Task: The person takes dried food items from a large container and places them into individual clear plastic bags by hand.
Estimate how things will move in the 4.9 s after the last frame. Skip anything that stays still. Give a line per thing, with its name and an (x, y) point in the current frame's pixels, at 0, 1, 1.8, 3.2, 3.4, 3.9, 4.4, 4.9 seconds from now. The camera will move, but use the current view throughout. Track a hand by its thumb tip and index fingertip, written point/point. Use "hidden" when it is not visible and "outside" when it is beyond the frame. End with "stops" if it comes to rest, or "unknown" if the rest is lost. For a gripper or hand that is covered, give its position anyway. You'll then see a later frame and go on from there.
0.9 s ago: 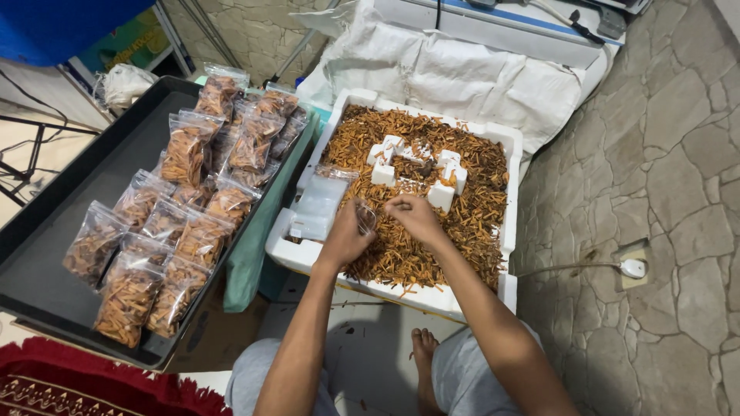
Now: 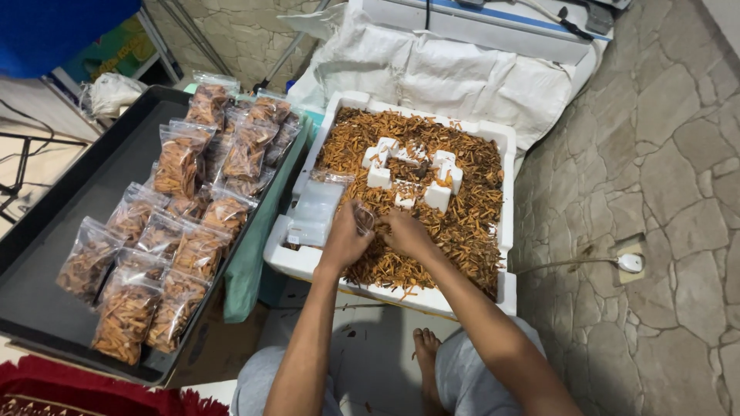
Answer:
right hand: (385, 235)/(380, 227) (380, 233)/(380, 232) (383, 208)/(382, 205) (383, 209)/(381, 206) (384, 225)/(382, 223) (391, 232)/(389, 231) (385, 231)/(383, 230) (385, 234)/(390, 238)

